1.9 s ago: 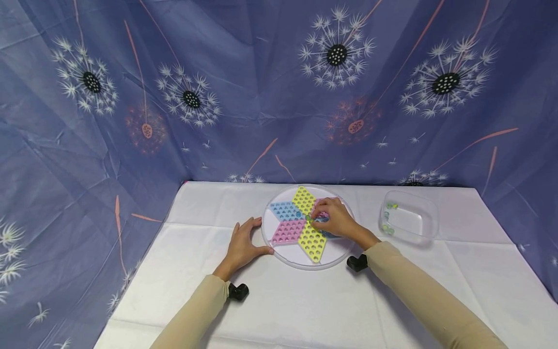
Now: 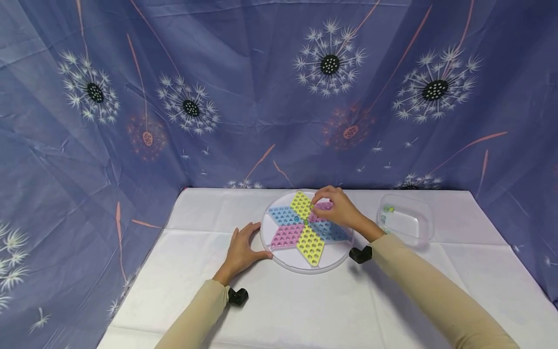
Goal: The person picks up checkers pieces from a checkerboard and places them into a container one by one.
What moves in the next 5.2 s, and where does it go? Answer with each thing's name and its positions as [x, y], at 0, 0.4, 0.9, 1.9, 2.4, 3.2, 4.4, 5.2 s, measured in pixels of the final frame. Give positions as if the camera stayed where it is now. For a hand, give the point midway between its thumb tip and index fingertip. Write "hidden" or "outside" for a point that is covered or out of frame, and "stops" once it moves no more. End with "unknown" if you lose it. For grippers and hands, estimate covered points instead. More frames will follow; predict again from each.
yellow-green glass marble: [312, 207] [316, 206] [350, 204] [404, 208] [393, 208] [408, 236] stops
right hand: [318, 209] [323, 208] [355, 205] [408, 208] [400, 211] [399, 208] [387, 201] [354, 192]

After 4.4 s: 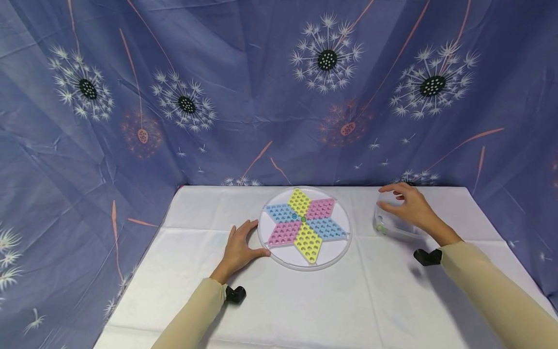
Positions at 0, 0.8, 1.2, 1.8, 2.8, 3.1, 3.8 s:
right hand: [384, 198] [352, 189] [330, 191] [314, 199] [308, 221] stops

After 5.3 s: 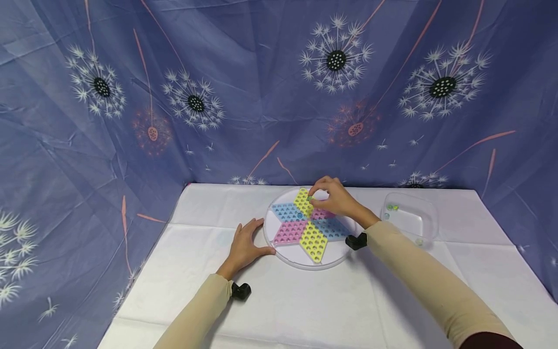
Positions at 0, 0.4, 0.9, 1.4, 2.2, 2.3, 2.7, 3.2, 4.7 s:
green glass marble: [310, 199] [329, 195] [371, 195] [402, 200] [400, 208] [398, 208] [397, 209] [391, 219] [391, 219]
right hand: [315, 200] [334, 197] [375, 195] [406, 200] [405, 209] [405, 211] [404, 212] [402, 209] [371, 194]

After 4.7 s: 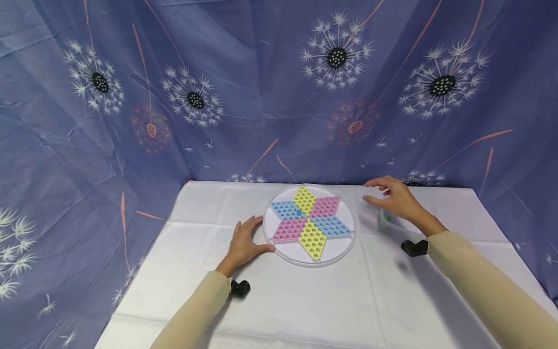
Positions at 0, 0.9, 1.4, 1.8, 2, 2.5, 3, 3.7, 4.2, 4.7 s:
blue glass marble: [299, 213] [299, 213] [299, 213] [299, 213] [299, 213] [299, 212] [299, 212] [299, 205] [298, 196] [301, 196]
right hand: [370, 192] [316, 191] [305, 196] [304, 207] [304, 211] [304, 214] [304, 214] [304, 207] [303, 198] [305, 198]

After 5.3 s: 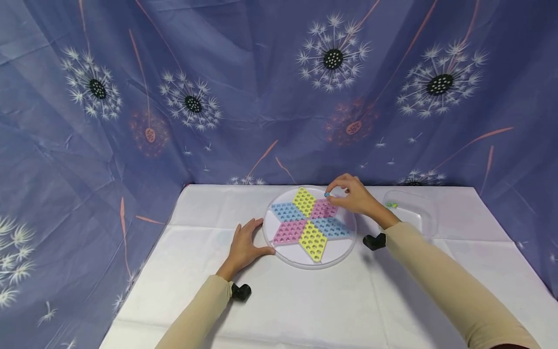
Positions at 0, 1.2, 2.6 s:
blue glass marble: [327, 195] [397, 204] [392, 207]
right hand: [332, 197] [402, 205] [396, 209]

